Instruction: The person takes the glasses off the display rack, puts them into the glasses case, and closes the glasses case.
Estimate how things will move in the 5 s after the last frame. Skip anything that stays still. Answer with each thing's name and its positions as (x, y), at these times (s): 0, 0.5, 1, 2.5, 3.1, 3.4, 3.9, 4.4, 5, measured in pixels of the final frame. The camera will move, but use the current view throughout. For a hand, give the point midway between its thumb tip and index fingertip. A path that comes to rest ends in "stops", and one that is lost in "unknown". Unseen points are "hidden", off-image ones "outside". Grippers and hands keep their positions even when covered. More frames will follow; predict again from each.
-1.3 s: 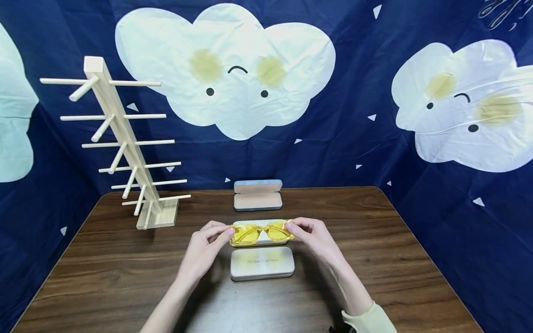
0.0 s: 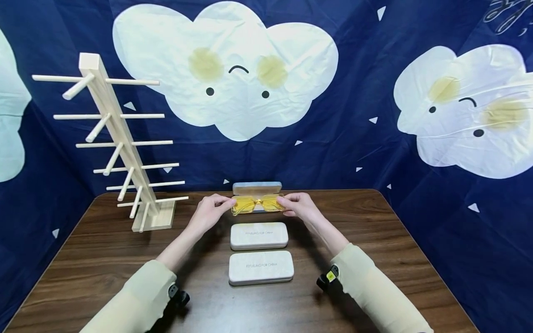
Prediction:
left hand: (227, 202) (227, 202) (228, 200) (230, 199) (228, 198) (226, 193) (227, 187) (230, 189) (231, 190)
right hand: (270, 202) (269, 202) (268, 200) (270, 200) (272, 198) (272, 195) (272, 187) stops

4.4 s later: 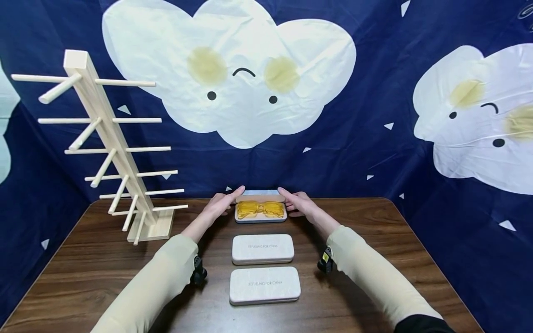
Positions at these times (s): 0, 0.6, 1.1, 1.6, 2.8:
left hand: (232, 196) (233, 197) (234, 201) (234, 201) (231, 209)
right hand: (274, 197) (275, 199) (275, 200) (274, 203) (274, 211)

